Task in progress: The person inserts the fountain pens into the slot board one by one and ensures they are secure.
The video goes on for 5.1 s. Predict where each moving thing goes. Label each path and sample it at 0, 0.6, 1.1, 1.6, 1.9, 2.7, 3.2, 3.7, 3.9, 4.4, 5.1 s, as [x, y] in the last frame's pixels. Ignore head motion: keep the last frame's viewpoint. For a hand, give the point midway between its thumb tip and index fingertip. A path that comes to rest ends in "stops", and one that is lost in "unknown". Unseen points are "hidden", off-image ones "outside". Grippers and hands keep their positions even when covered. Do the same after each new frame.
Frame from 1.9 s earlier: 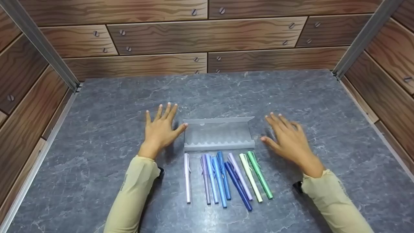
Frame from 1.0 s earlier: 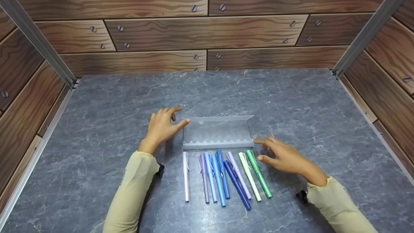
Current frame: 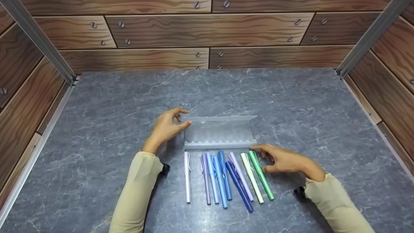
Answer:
green fountain pen: [261, 175] [261, 175] [261, 174] [262, 168] [262, 157] [260, 136] [259, 125] [257, 121] [256, 121] [253, 122] [252, 123]
right hand: [261, 161] [260, 161] [261, 161] [262, 153] [266, 144] [268, 125] [268, 117] [266, 115] [264, 115] [259, 115] [258, 115]

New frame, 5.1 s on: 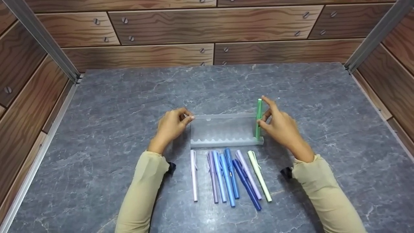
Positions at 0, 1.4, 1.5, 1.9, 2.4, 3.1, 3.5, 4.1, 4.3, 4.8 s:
pale yellow-green fountain pen: [259, 176] [259, 176] [259, 176] [259, 176] [259, 176] [260, 176] [261, 174] [268, 166] [269, 165] [269, 153]
right hand: [265, 112] [259, 156] [259, 157] [259, 161] [259, 162] [259, 161] [260, 161] [267, 153] [268, 152] [271, 140]

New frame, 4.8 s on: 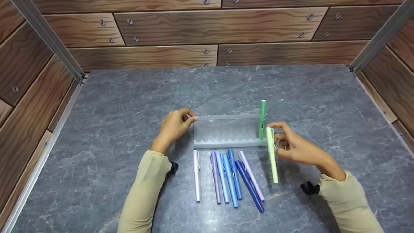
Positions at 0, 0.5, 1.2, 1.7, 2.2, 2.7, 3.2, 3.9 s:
pale yellow-green fountain pen: [272, 155] [267, 143] [264, 132] [263, 124] [260, 121] [258, 120] stops
right hand: [275, 142] [275, 132] [272, 124] [271, 118] [269, 116] [266, 115] stops

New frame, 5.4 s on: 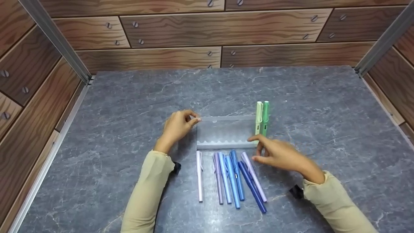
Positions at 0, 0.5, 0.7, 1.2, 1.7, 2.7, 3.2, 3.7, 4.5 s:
lavender fountain pen: [254, 177] [254, 177] [254, 177] [254, 177] [256, 177] [262, 170] [261, 158] [259, 143] [256, 125]
right hand: [255, 152] [251, 161] [251, 163] [251, 164] [252, 165] [256, 159] [259, 147] [263, 133] [263, 118]

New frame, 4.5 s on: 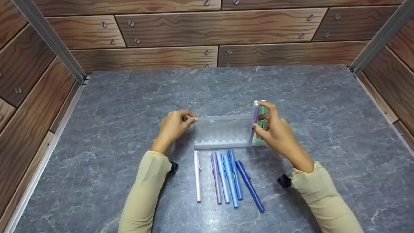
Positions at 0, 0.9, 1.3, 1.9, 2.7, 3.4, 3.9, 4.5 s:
right hand: [261, 117] [257, 118] [256, 119] [255, 117] [255, 122] [252, 147] [251, 165] [250, 172]

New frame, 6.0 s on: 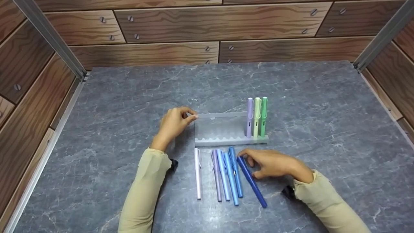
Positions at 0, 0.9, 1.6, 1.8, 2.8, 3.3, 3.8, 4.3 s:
navy blue fountain pen: [252, 182] [254, 170] [253, 161] [252, 158] [250, 133] [248, 125] [248, 120] [246, 120]
right hand: [252, 168] [253, 157] [257, 148] [257, 145] [259, 125] [258, 118] [257, 115] [253, 116]

